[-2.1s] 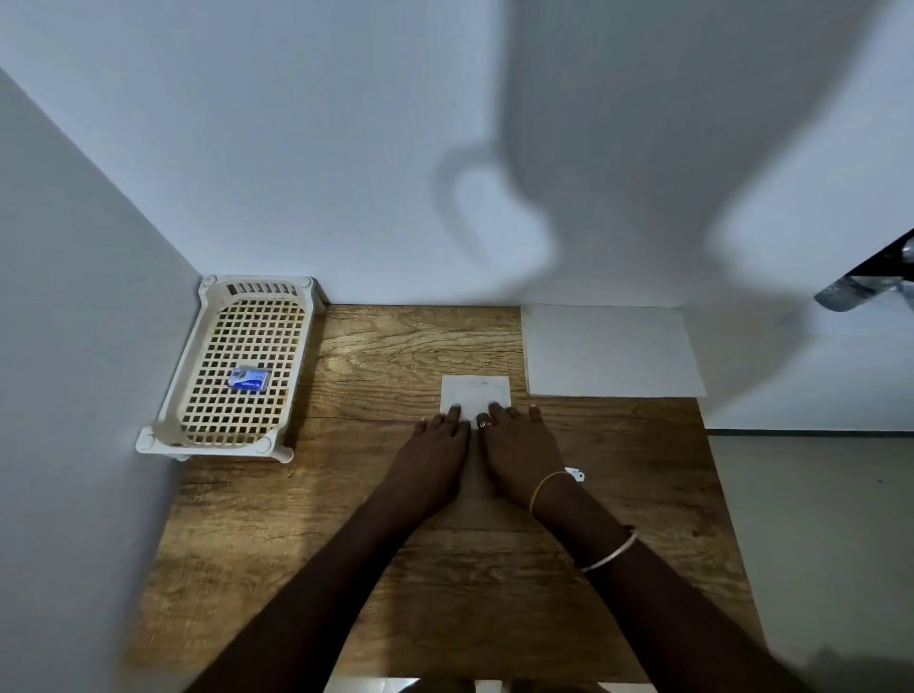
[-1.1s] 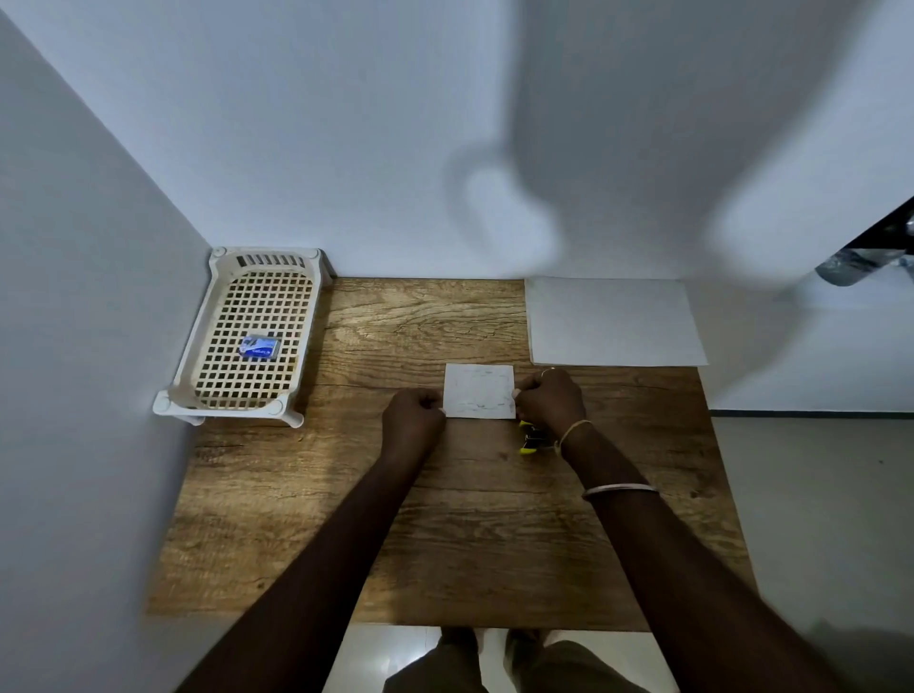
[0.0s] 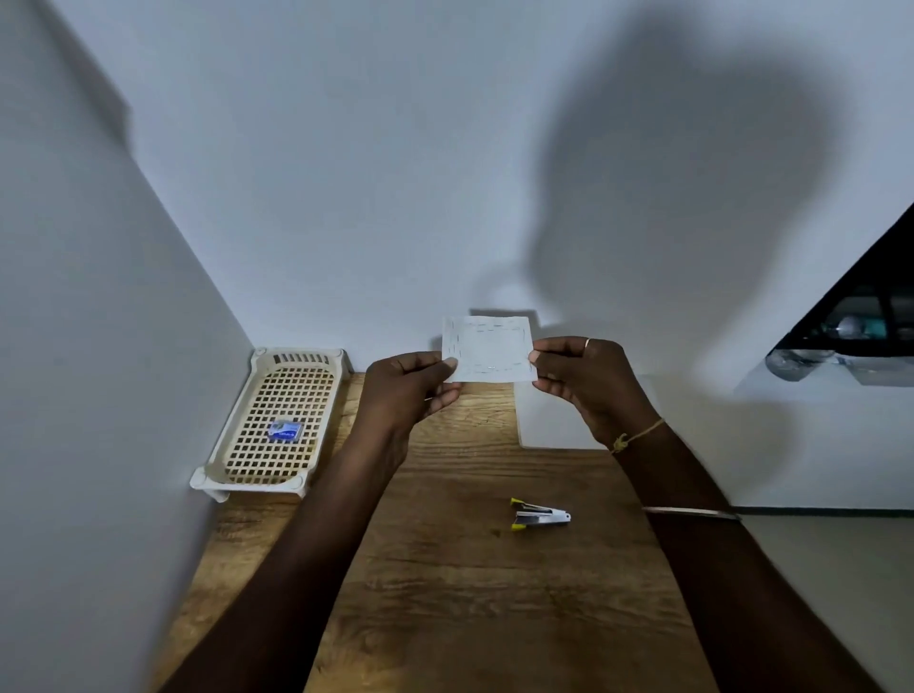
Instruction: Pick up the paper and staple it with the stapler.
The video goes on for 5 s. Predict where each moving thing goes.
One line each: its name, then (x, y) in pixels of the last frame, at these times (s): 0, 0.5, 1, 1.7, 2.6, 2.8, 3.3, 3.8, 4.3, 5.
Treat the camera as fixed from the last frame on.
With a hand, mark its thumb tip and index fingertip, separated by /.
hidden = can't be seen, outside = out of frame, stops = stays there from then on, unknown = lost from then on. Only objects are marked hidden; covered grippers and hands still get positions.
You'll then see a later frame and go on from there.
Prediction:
small folded white paper: (488, 349) (485, 351) (483, 358) (485, 354) (484, 356) (485, 355) (484, 358) (486, 362) (488, 377) (489, 371)
small metal stapler with yellow tips: (540, 516) (540, 516) (530, 514) (510, 425) (492, 410) (491, 410) (489, 412) (488, 419) (490, 433) (491, 424)
left hand: (454, 367)/(455, 367) (451, 369)/(451, 367) (449, 376)/(447, 373) (453, 375)/(452, 373) (451, 378)/(451, 377) (452, 378)/(453, 377) (465, 372)/(457, 379) (488, 378)/(464, 370) (489, 393)/(470, 382) (475, 384)/(476, 392)
right hand: (532, 361)/(534, 352) (533, 524)/(538, 480) (527, 526)/(522, 501) (512, 412)/(494, 416) (489, 394)/(475, 401) (487, 394)/(475, 400) (483, 398)/(473, 403) (481, 404)/(472, 408) (480, 414)/(473, 420) (481, 412)/(475, 412)

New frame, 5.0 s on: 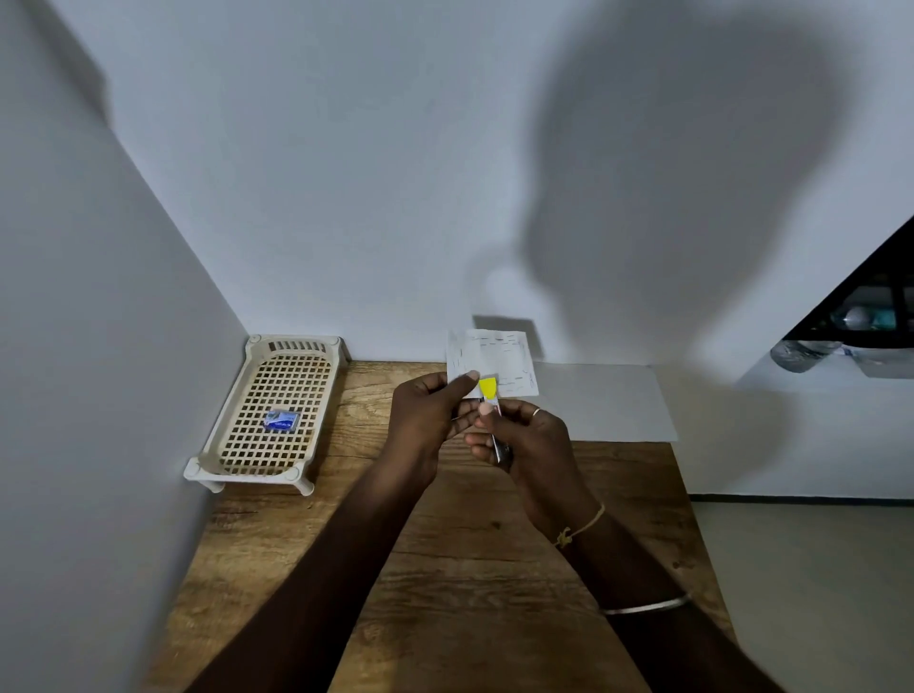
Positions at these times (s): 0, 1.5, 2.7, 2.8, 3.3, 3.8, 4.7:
small folded white paper: (491, 363) (490, 367) (494, 378) (494, 377) (495, 381) (500, 391) (478, 442)
small metal stapler with yellow tips: (494, 420) (533, 473) (534, 510) (534, 509) (539, 504) stops
left hand: (477, 377)/(478, 384) (476, 381)/(474, 387) (480, 390)/(477, 395) (480, 390)/(476, 396) (480, 393)/(478, 398) (467, 405)/(464, 410) (449, 452)/(448, 455)
right hand: (483, 406)/(477, 406) (526, 483)/(526, 467) (529, 528)/(526, 508) (527, 517)/(526, 495) (550, 380)/(531, 393) (533, 405)/(535, 401) (500, 458)/(506, 460)

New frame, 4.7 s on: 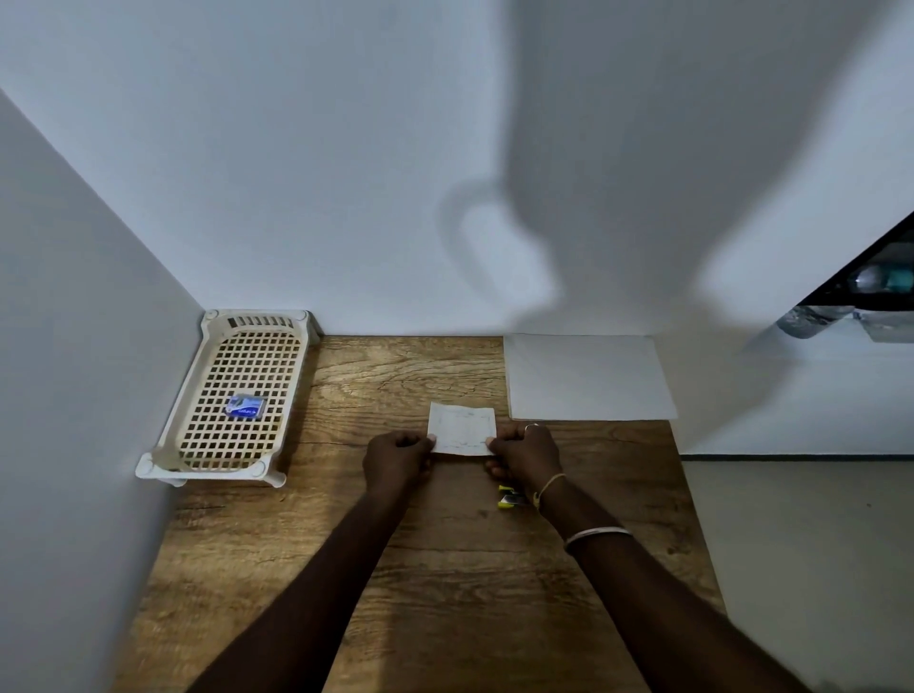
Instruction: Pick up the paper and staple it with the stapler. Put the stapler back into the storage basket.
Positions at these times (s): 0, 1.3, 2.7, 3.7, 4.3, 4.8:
small folded white paper: (463, 429) (462, 435) (461, 354) stops
left hand: (432, 437)/(430, 441) (456, 491)/(445, 438) (460, 402)/(444, 359) (472, 460)/(474, 419) (505, 511)/(513, 467) (504, 508)/(514, 469)
right hand: (487, 444)/(494, 445) (462, 476)/(467, 438) (462, 390)/(468, 361) (508, 447)/(507, 437) (531, 499)/(528, 487) (536, 504)/(528, 496)

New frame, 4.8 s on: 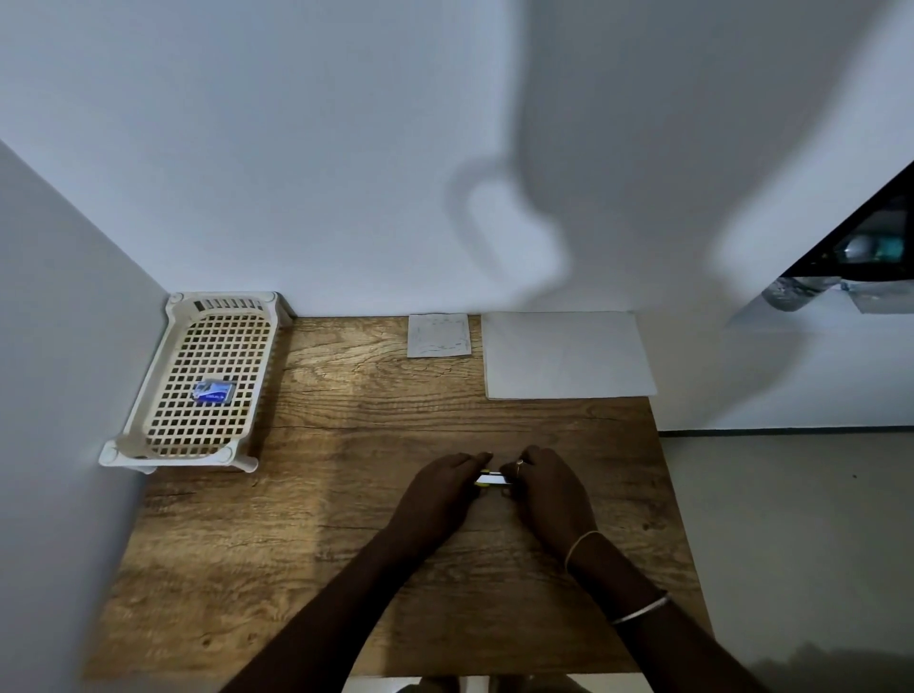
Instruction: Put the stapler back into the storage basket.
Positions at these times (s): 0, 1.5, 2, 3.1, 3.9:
small metal stapler with yellow tips: (496, 479) (361, 440) (243, 416) (187, 327) (193, 334)
left hand: (478, 489)/(489, 450) (372, 415)/(363, 387) (273, 400)/(271, 379) (204, 348)/(207, 331) (213, 349)/(214, 330)
right hand: (511, 484)/(504, 476) (389, 424)/(376, 433) (294, 406)/(287, 411) (229, 338)/(230, 333) (238, 338)/(234, 336)

